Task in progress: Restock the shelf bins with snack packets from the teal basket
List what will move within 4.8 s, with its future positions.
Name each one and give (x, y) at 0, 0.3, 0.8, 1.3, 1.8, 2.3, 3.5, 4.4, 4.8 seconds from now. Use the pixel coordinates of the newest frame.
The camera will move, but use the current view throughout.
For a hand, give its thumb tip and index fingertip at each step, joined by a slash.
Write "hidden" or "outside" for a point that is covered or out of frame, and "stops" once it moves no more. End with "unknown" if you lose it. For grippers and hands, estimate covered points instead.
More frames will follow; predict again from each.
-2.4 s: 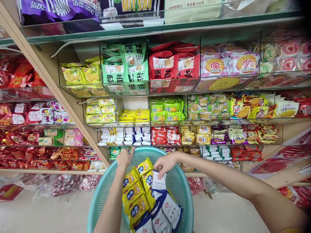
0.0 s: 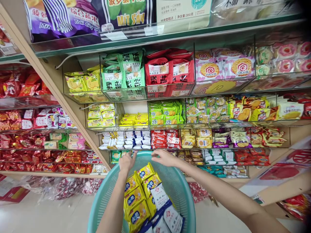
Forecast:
teal plastic basket: (142, 205) (140, 202) (134, 197) (132, 197) (132, 198) (132, 199) (140, 213) stops
white and blue snack packet: hidden hidden hidden hidden hidden hidden (149, 180) (146, 214) (146, 219)
left hand: (137, 152)/(132, 156) (132, 154)/(129, 158) (123, 158)/(120, 162) (123, 156)/(121, 161) (123, 156)/(120, 161) (124, 155)/(120, 160) (132, 154)/(128, 159) stops
right hand: (152, 159)/(151, 157) (143, 150)/(140, 147) (133, 140)/(127, 134) (132, 139)/(128, 133) (134, 138)/(128, 135) (133, 141)/(128, 137) (148, 185)/(147, 171) (148, 225)/(136, 210) (148, 230)/(137, 213)

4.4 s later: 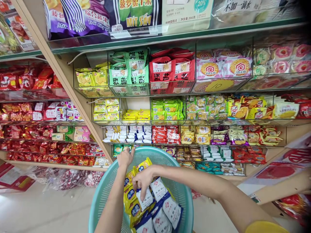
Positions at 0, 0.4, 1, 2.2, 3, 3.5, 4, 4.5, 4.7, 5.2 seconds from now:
teal plastic basket: (141, 202) (141, 201) (141, 197) (142, 192) (138, 193) (138, 191) (138, 188) stops
white and blue snack packet: (145, 199) (146, 203) (148, 202) (148, 191) (142, 190) stops
left hand: (134, 148)/(130, 152) (135, 148)/(131, 151) (134, 147)/(131, 152) (136, 146)/(132, 149) (132, 146)/(128, 150) (132, 146)/(129, 150) (132, 147)/(128, 151) stops
right hand: (147, 205)/(137, 194) (148, 210)/(138, 197) (142, 208)/(138, 194) (144, 197)/(139, 177) (140, 184)/(135, 177) (140, 200)/(135, 185) (140, 140)/(139, 138) (144, 134)/(144, 127) (145, 133)/(145, 127) (148, 133)/(144, 127)

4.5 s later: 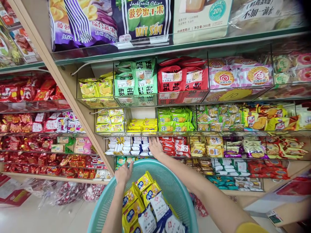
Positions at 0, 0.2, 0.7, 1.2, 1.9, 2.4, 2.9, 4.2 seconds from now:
teal plastic basket: (143, 210) (143, 209) (144, 210) (144, 213) (145, 216) (147, 219) (148, 214) (149, 222)
white and blue snack packet: hidden hidden hidden hidden (147, 168) (156, 176) (156, 200) (155, 215)
left hand: (132, 162)/(129, 167) (133, 162)/(129, 166) (134, 161)/(131, 165) (134, 161)/(130, 166) (136, 160)/(132, 164) (138, 159)/(133, 163) (140, 159)/(135, 163) (141, 159)/(136, 162)
right hand: (149, 145)/(149, 137) (150, 144)/(150, 137) (155, 145)/(149, 138) (154, 144)/(150, 142) (154, 171)/(147, 167) (160, 176)/(157, 176) (161, 201)/(161, 200) (160, 218)/(150, 213)

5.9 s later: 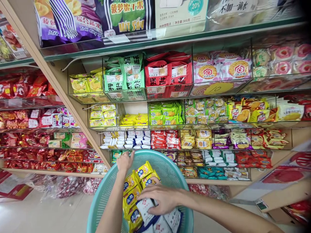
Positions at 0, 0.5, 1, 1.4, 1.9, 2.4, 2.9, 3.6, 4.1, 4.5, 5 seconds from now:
white and blue snack packet: (156, 193) (156, 193) (159, 193) (161, 194) (170, 201) (174, 214) (174, 211) stops
white and blue snack packet: (146, 210) (149, 206) (149, 206) (149, 206) (149, 206) (149, 206) (147, 205) (146, 202) stops
right hand: (150, 215)/(136, 201) (151, 182)/(145, 175) (162, 198)/(153, 181) (162, 201)/(151, 182) (171, 199)/(160, 190) (173, 218)/(165, 209) (148, 217)/(137, 194) (145, 209)/(136, 189) outside/(146, 226) outside/(155, 226) (147, 207)/(141, 194)

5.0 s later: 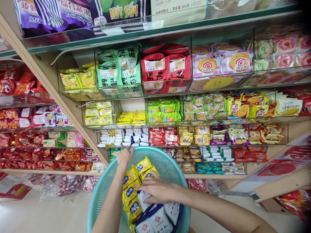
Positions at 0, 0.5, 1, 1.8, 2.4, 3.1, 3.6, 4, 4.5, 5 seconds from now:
teal plastic basket: (139, 202) (139, 203) (140, 205) (139, 203) (139, 205) (139, 204) (140, 205) (140, 205) (142, 198) (149, 200)
white and blue snack packet: (144, 200) (147, 202) (140, 210) (142, 230) (146, 230) (146, 230) (146, 230) hidden hidden hidden
white and blue snack packet: (156, 187) (156, 187) (156, 187) (156, 187) (157, 189) (157, 188) (158, 183) (161, 223) (165, 220) hidden
left hand: (134, 147)/(129, 150) (134, 148)/(129, 152) (134, 147)/(129, 151) (134, 148)/(129, 151) (134, 148)/(129, 151) (135, 147)/(129, 150) (135, 147)/(130, 150) (135, 147)/(130, 150) (136, 147)/(131, 150) (142, 148)/(137, 151)
right hand: (146, 204)/(139, 192) (148, 209)/(142, 196) (140, 219)/(135, 199) outside/(141, 228) (156, 186)/(152, 180) (157, 192)/(153, 183) (158, 186)/(154, 175) outside/(154, 216) outside/(160, 224) (167, 194)/(161, 186)

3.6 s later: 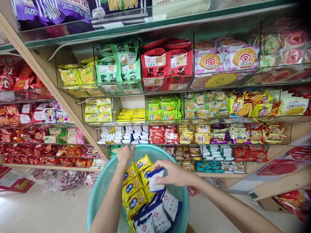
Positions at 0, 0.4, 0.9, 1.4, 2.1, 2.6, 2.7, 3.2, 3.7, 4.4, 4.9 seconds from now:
teal plastic basket: (138, 201) (139, 201) (140, 194) (148, 197) (164, 194) (160, 191) (159, 190) (156, 189) (156, 190) (156, 192) (156, 193)
white and blue snack packet: (156, 180) (159, 219) (163, 216) hidden hidden hidden hidden hidden hidden hidden hidden
red and white snack packet: hidden hidden hidden hidden hidden hidden hidden (169, 134) (169, 134) (169, 136) (168, 170)
left hand: (134, 145)/(129, 147) (135, 144)/(130, 147) (135, 145)/(130, 147) (142, 146)/(136, 148) (158, 144)/(153, 146) (152, 143)/(147, 147) (150, 144)/(145, 147) (146, 145)/(142, 147) stops
right hand: (157, 183)/(153, 172) outside/(152, 212) (159, 231)/(158, 220) (166, 191)/(160, 183) (167, 149)/(166, 144) (166, 134)/(165, 134) (167, 129)/(166, 130) (163, 126)/(163, 129) (164, 126)/(164, 128) (168, 128)/(171, 130) (178, 160)/(181, 165)

